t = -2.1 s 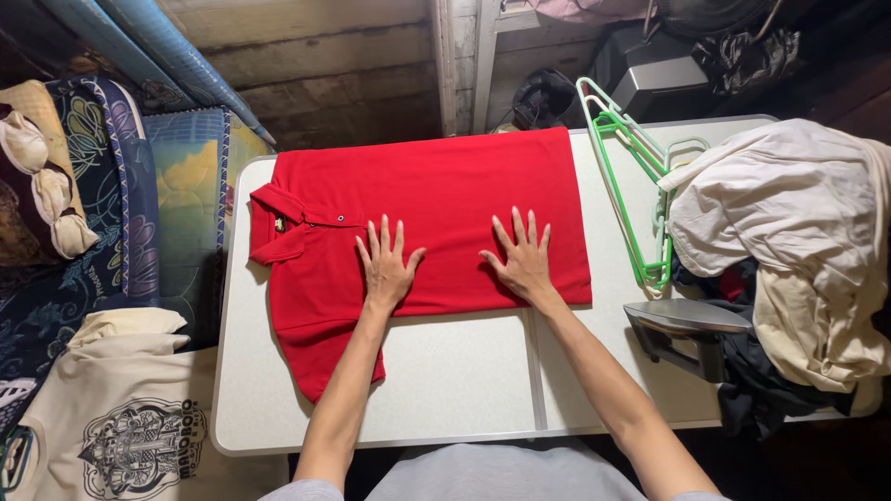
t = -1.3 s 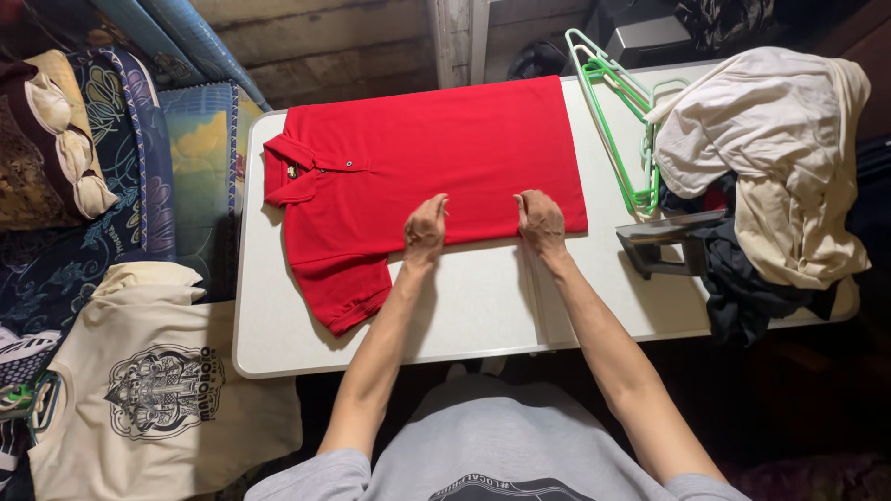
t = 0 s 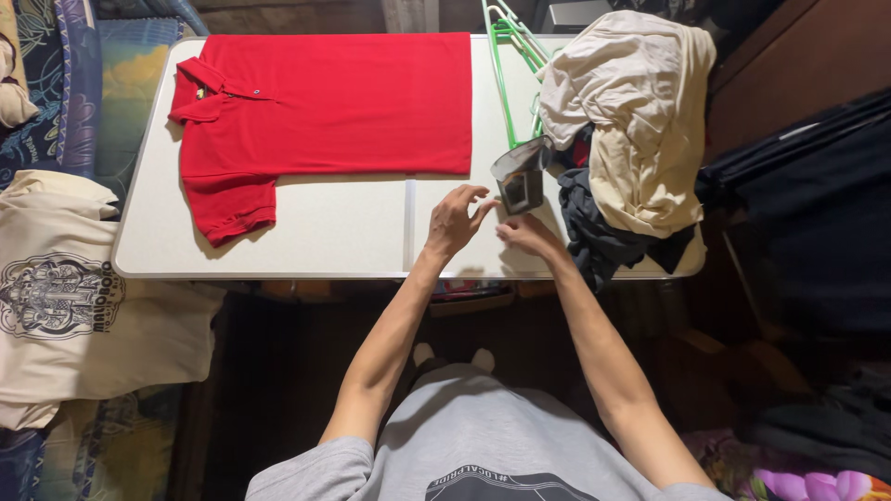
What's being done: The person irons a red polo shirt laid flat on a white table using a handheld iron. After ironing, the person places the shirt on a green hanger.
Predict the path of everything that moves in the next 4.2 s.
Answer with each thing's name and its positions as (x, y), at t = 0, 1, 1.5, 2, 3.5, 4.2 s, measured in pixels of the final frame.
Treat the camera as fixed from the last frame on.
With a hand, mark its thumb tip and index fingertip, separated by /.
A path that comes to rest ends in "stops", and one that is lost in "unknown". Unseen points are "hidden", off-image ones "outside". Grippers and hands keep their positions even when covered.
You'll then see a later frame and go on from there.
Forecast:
grey and silver clothes iron: (521, 175) (501, 125) (461, 77) (368, 92) (450, 101) (461, 101)
left hand: (497, 203)/(486, 191) (490, 162)/(485, 140) (378, 108)/(376, 99) (363, 122)/(352, 94) (362, 118)/(350, 94) (359, 110)/(347, 84)
right hand: (497, 228)/(502, 237) (487, 174)/(490, 155) (446, 100)/(448, 95) (368, 78)/(370, 65) (450, 91)/(467, 65) (453, 98)/(478, 73)

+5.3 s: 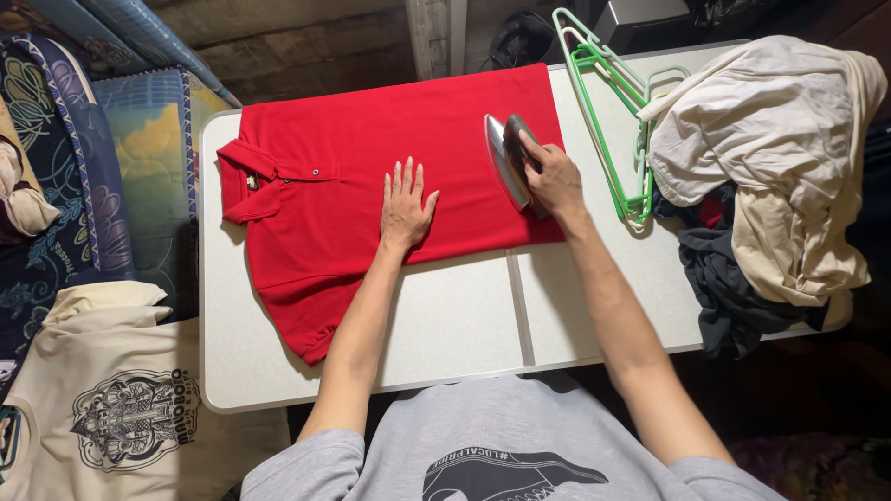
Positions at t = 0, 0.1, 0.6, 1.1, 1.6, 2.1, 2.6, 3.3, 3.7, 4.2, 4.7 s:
grey and silver clothes iron: (514, 163) (524, 153) (493, 148) (530, 135) (519, 143) (540, 138) (561, 133) (503, 141) (503, 137) (486, 147) (494, 138)
left hand: (436, 193)/(417, 164) (437, 194)/(418, 164) (451, 206)/(416, 166) (459, 203)/(424, 162) (462, 168)/(440, 138) stops
right hand: (525, 159)/(523, 130) (528, 156)/(536, 125) (500, 146)/(499, 119) (535, 134)/(543, 103) (533, 154)/(528, 112) (548, 147)/(556, 109) (568, 138)/(575, 102) (513, 147)/(518, 113) (512, 141)/(514, 108) (508, 153)/(494, 121) (509, 141)/(502, 109)

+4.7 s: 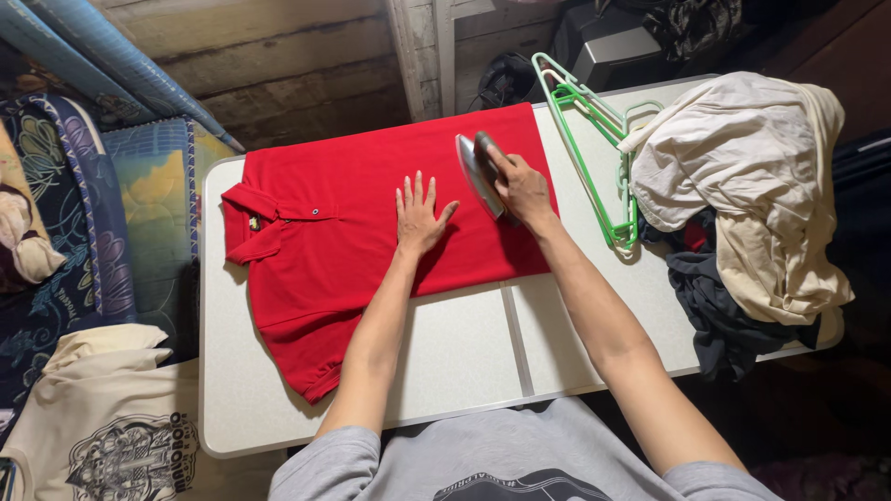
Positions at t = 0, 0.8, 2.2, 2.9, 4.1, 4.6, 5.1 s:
grey and silver clothes iron: (483, 174) (483, 175) (454, 184) (417, 196) (386, 201) (397, 193) (446, 175)
left hand: (455, 206)/(429, 179) (411, 218)/(392, 192) (367, 219)/(350, 195) (365, 219)/(348, 195) (342, 217)/(318, 196) stops
right hand: (498, 176)/(490, 146) (493, 178)/(490, 147) (466, 185)/(463, 155) (438, 197)/(417, 173) (406, 207)/(387, 179) (411, 197)/(400, 168) (450, 173)/(454, 144)

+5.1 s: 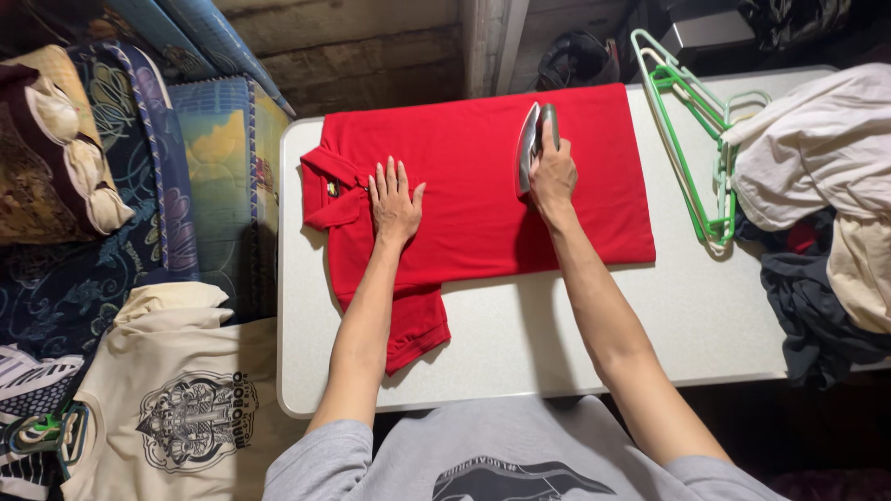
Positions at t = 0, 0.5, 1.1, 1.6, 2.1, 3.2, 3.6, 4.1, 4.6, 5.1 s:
grey and silver clothes iron: (536, 149) (510, 168) (488, 179) (476, 178) (465, 182) (453, 168) (451, 161) (446, 162) (439, 170) (435, 157)
right hand: (540, 148)/(549, 117) (528, 172)/(519, 142) (505, 177)/(502, 148) (494, 173)/(487, 146) (482, 178)/(475, 151) (462, 170)/(465, 139) (461, 162)/(464, 132) (457, 164)/(458, 133) (452, 169)/(445, 141) (448, 155)/(446, 127)

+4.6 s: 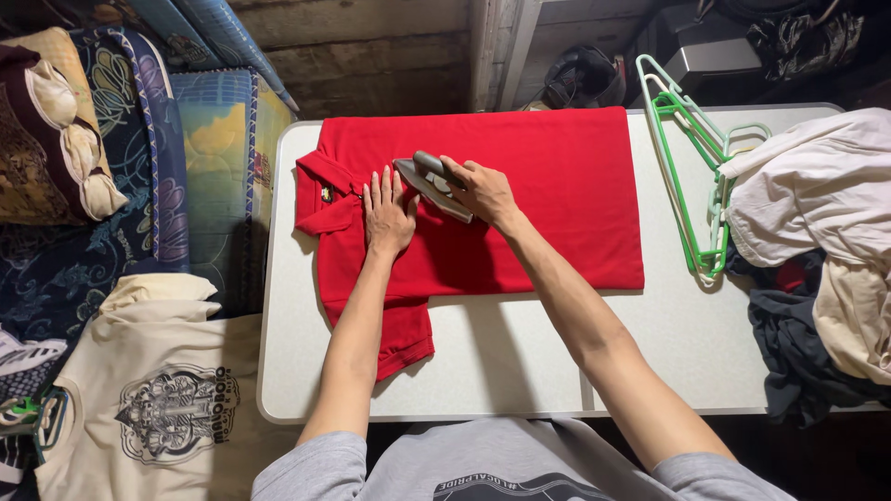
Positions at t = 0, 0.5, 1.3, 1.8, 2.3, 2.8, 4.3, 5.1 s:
grey and silver clothes iron: (436, 185) (433, 170) (411, 173) (405, 163) (387, 172) (378, 166) (378, 157) (417, 168)
left hand: (417, 198)/(394, 172) (419, 201)/(397, 175) (386, 195)/(360, 171) (376, 193)/(360, 169) (374, 197)/(353, 173) (377, 199)/(354, 176) (360, 190)/(334, 173) (361, 190)/(334, 173)
right hand: (449, 185)/(444, 156) (446, 170)/(446, 141) (428, 171)/(421, 142) (418, 161)/(413, 131) (401, 170)/(389, 142) (389, 161)/(379, 133) (386, 155)/(385, 124) (432, 165)/(426, 136)

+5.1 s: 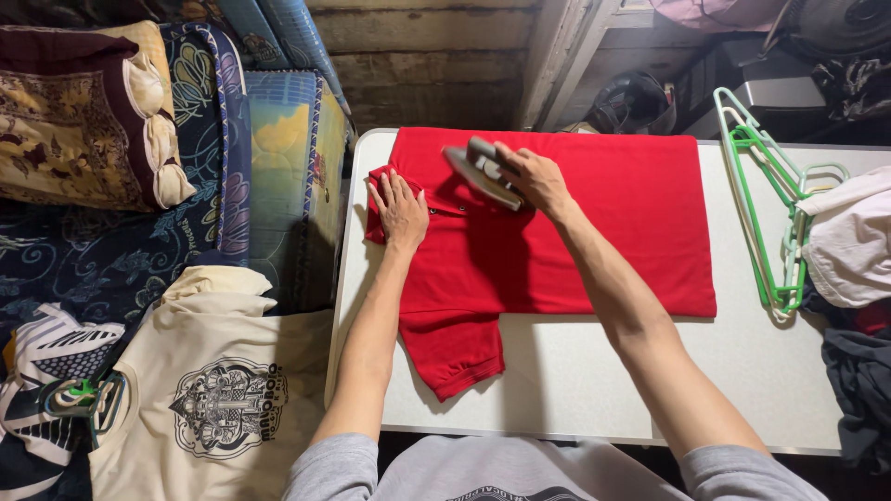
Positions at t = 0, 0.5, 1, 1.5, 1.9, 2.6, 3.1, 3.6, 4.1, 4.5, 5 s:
grey and silver clothes iron: (484, 174) (494, 180) (500, 171) (505, 188) (515, 182) (522, 190) (540, 181) (564, 174) (559, 182) (582, 168) (588, 168)
left hand: (423, 193)/(397, 175) (436, 193)/(426, 168) (474, 203)/(452, 177) (471, 203)/(466, 177) (496, 214)/(484, 188) (497, 220)/(475, 188) (500, 225)/(484, 193) (504, 221)/(488, 191) (526, 221)/(510, 192) (526, 222)/(508, 191) (546, 221)/(527, 192)
right hand: (500, 172)/(498, 143) (508, 177)/(507, 149) (514, 170)/(519, 142) (521, 189)/(522, 160) (524, 192)/(531, 155) (542, 199)/(532, 174) (549, 191)/(553, 162) (565, 184)/(579, 154) (569, 207)/(574, 166) (579, 186)/(598, 149) (586, 198)/(612, 154)

